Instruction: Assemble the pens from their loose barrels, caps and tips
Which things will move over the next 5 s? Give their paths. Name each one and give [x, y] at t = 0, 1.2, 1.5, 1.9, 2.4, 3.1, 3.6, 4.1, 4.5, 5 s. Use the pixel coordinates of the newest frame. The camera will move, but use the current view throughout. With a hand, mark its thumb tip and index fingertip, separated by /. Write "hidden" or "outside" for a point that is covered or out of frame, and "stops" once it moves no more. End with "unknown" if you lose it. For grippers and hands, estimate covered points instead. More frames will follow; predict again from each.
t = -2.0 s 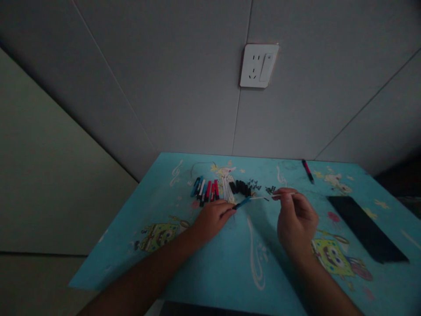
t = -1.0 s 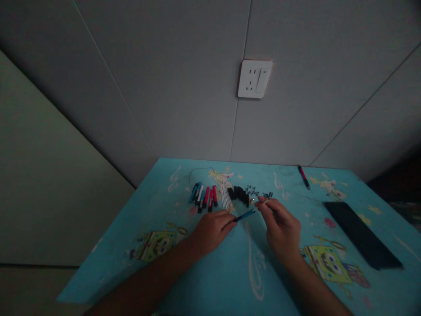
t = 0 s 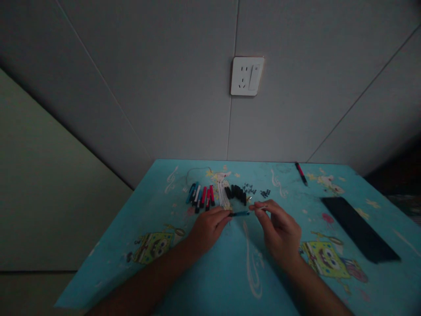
blue pen barrel: [239, 213] [239, 226] [240, 224] [244, 217] [238, 218] [236, 225] [239, 226] [238, 226] [236, 227] [238, 210]
white ink refill: [258, 210] hidden hidden [269, 205] [277, 223] [294, 221] [296, 230] [286, 238] [261, 225] [267, 201]
left hand: [231, 219]/[235, 213] [230, 225]/[238, 217] [233, 227]/[239, 220] [233, 228]/[235, 226] [230, 221]/[235, 216] [226, 221]/[233, 214] [228, 223]/[235, 215] [226, 222]/[234, 215] [225, 223]/[231, 217] [222, 217]/[225, 212]
right hand: [258, 213]/[256, 208] [259, 238]/[255, 234] [259, 229]/[258, 225] [267, 208]/[268, 205] [279, 223]/[283, 221] [300, 221]/[310, 217] [310, 233]/[308, 226] [286, 244]/[287, 236] [267, 234]/[268, 227] [267, 202]/[266, 201]

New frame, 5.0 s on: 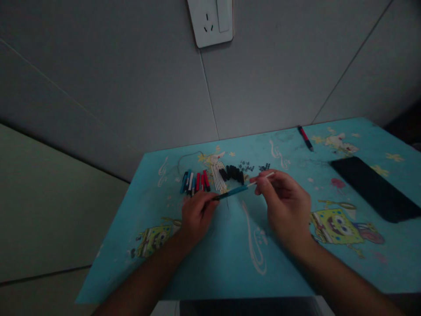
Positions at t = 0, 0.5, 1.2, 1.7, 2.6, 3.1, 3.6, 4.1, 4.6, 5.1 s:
blue pen barrel: [233, 192] [232, 186] [229, 188] [216, 185] [213, 193] [218, 190] [217, 193] [220, 190] [238, 169] [235, 173]
white ink refill: [261, 180] [256, 175] [257, 176] [244, 185] hidden hidden hidden hidden hidden hidden
red pen barrel: [203, 183] [203, 183] [203, 183] [203, 183] [203, 183] [203, 183] [204, 184] [207, 189] [203, 198] [193, 211]
left hand: [216, 203]/[218, 197] [215, 198]/[216, 190] [210, 196]/[215, 190] [197, 183]/[203, 183] [196, 183]/[204, 178] [197, 180]/[200, 184] [206, 190]/[204, 195] [207, 197]/[205, 201] [198, 200]/[198, 194] [189, 209]/[189, 203]
right hand: [261, 181]/[259, 179] [259, 174]/[256, 175] [256, 178]/[255, 178] [244, 186]/[243, 187] [226, 204]/[224, 207] [229, 201]/[226, 202] [228, 203]/[225, 202] [231, 199]/[227, 196] [245, 186]/[243, 182] [243, 190]/[242, 186]

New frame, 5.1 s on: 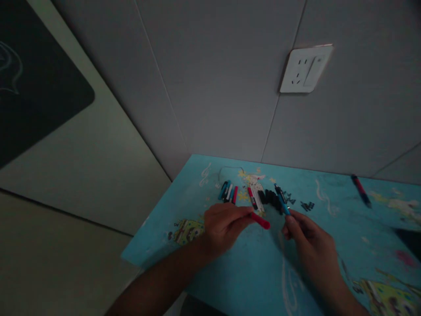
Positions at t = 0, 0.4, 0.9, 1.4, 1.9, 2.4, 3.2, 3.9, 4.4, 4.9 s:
blue pen barrel: [282, 200] [282, 200] [280, 202] [279, 200] [266, 210] [254, 199] [269, 223] [273, 223] [280, 232] [277, 228]
white ink refill: hidden hidden hidden hidden hidden [278, 212] [286, 225] [296, 240] [300, 251] [296, 249]
red pen barrel: [260, 220] [258, 223] [260, 213] [252, 198] [247, 196] [245, 197] [243, 200] stops
left hand: [251, 217]/[253, 211] [252, 219]/[254, 211] [253, 215]/[256, 206] [246, 204]/[247, 200] [250, 208]/[257, 199] [247, 203]/[252, 195] [263, 223]/[271, 215] [268, 226]/[274, 217] [271, 234]/[274, 220] [267, 235]/[259, 229]
right hand: [290, 220]/[285, 214] [288, 219]/[284, 214] [288, 220]/[284, 215] [289, 219]/[282, 213] [279, 223]/[272, 215] [284, 223]/[278, 214] [275, 230]/[267, 219] [282, 234]/[276, 219] [281, 239]/[276, 227] [279, 236]/[274, 225]

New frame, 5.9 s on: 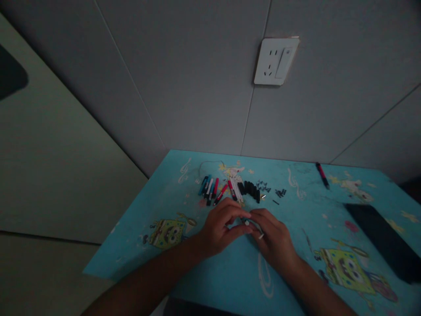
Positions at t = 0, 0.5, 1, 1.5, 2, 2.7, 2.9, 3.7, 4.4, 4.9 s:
blue pen barrel: [247, 222] [245, 223] [243, 210] hidden hidden hidden hidden hidden hidden hidden
white ink refill: [261, 236] [260, 237] [253, 212] [248, 214] [244, 216] [244, 211] [242, 213] [247, 207] stops
small dark pen spring: [276, 202] [276, 202] [276, 202] [276, 202] [276, 202] [276, 202] [276, 202] [278, 203] [259, 202] [258, 202]
left hand: [251, 231]/[250, 218] [249, 229]/[251, 220] [242, 214]/[247, 205] [240, 216]/[247, 211] [242, 220]/[245, 213] [239, 215]/[239, 212] [239, 217]/[236, 215] [237, 210]/[237, 212] stops
right hand: [251, 227]/[244, 218] [251, 228]/[245, 214] [258, 218]/[250, 199] [254, 219]/[243, 201] [251, 216]/[252, 219] [256, 213]/[253, 214] [255, 215]/[253, 218] [277, 199]/[275, 198] [267, 204]/[261, 204] [267, 205]/[261, 204]

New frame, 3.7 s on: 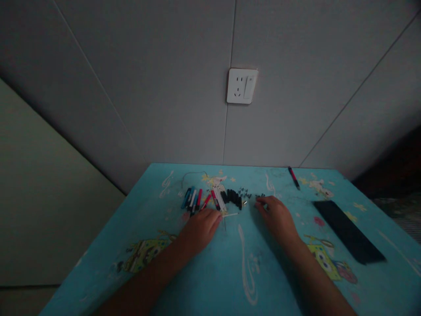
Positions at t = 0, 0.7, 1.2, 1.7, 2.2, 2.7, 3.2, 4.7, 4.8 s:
black pen grip section: [239, 204] [239, 204] [239, 204] [239, 204] [239, 204] [243, 202] [246, 200] [233, 221] [228, 218]
small dark pen spring: [257, 207] [240, 209] [239, 209] hidden hidden hidden hidden hidden hidden
right hand: [256, 204]/[255, 203] [246, 210]/[241, 210] [246, 210]/[241, 210] [239, 217]/[235, 210] [242, 211]/[242, 206] [249, 208]/[245, 201] [247, 207]/[243, 200] [231, 223]/[229, 221] [234, 219]/[231, 217]

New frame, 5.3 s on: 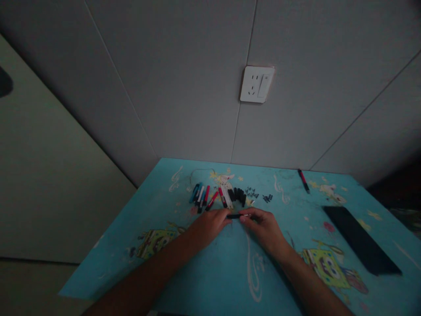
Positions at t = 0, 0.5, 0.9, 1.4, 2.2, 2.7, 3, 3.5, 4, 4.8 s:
white ink refill: hidden [229, 204] [231, 200] [232, 201] [232, 204] [231, 207] [234, 209] [232, 214] [232, 220] [238, 211]
black pen grip section: [235, 216] [257, 200] [256, 203] [274, 200] [287, 204] [266, 203] [254, 203] [240, 212] [246, 226] [254, 220]
left hand: [230, 222]/[231, 216] [223, 211]/[224, 213] [222, 208]/[222, 210] [222, 210]/[223, 210] [223, 212]/[224, 211] [224, 214]/[226, 213] [225, 215]/[226, 215] [228, 218]/[228, 217] [227, 223]/[226, 217] [217, 207]/[221, 203]
right hand: [243, 216]/[240, 213] [267, 199]/[264, 198] [263, 205]/[259, 199] [277, 203]/[274, 196] [282, 205]/[281, 198] [273, 202]/[268, 198] [264, 203]/[261, 198] [250, 214]/[246, 209] [242, 227]/[236, 225] [250, 219]/[244, 216]

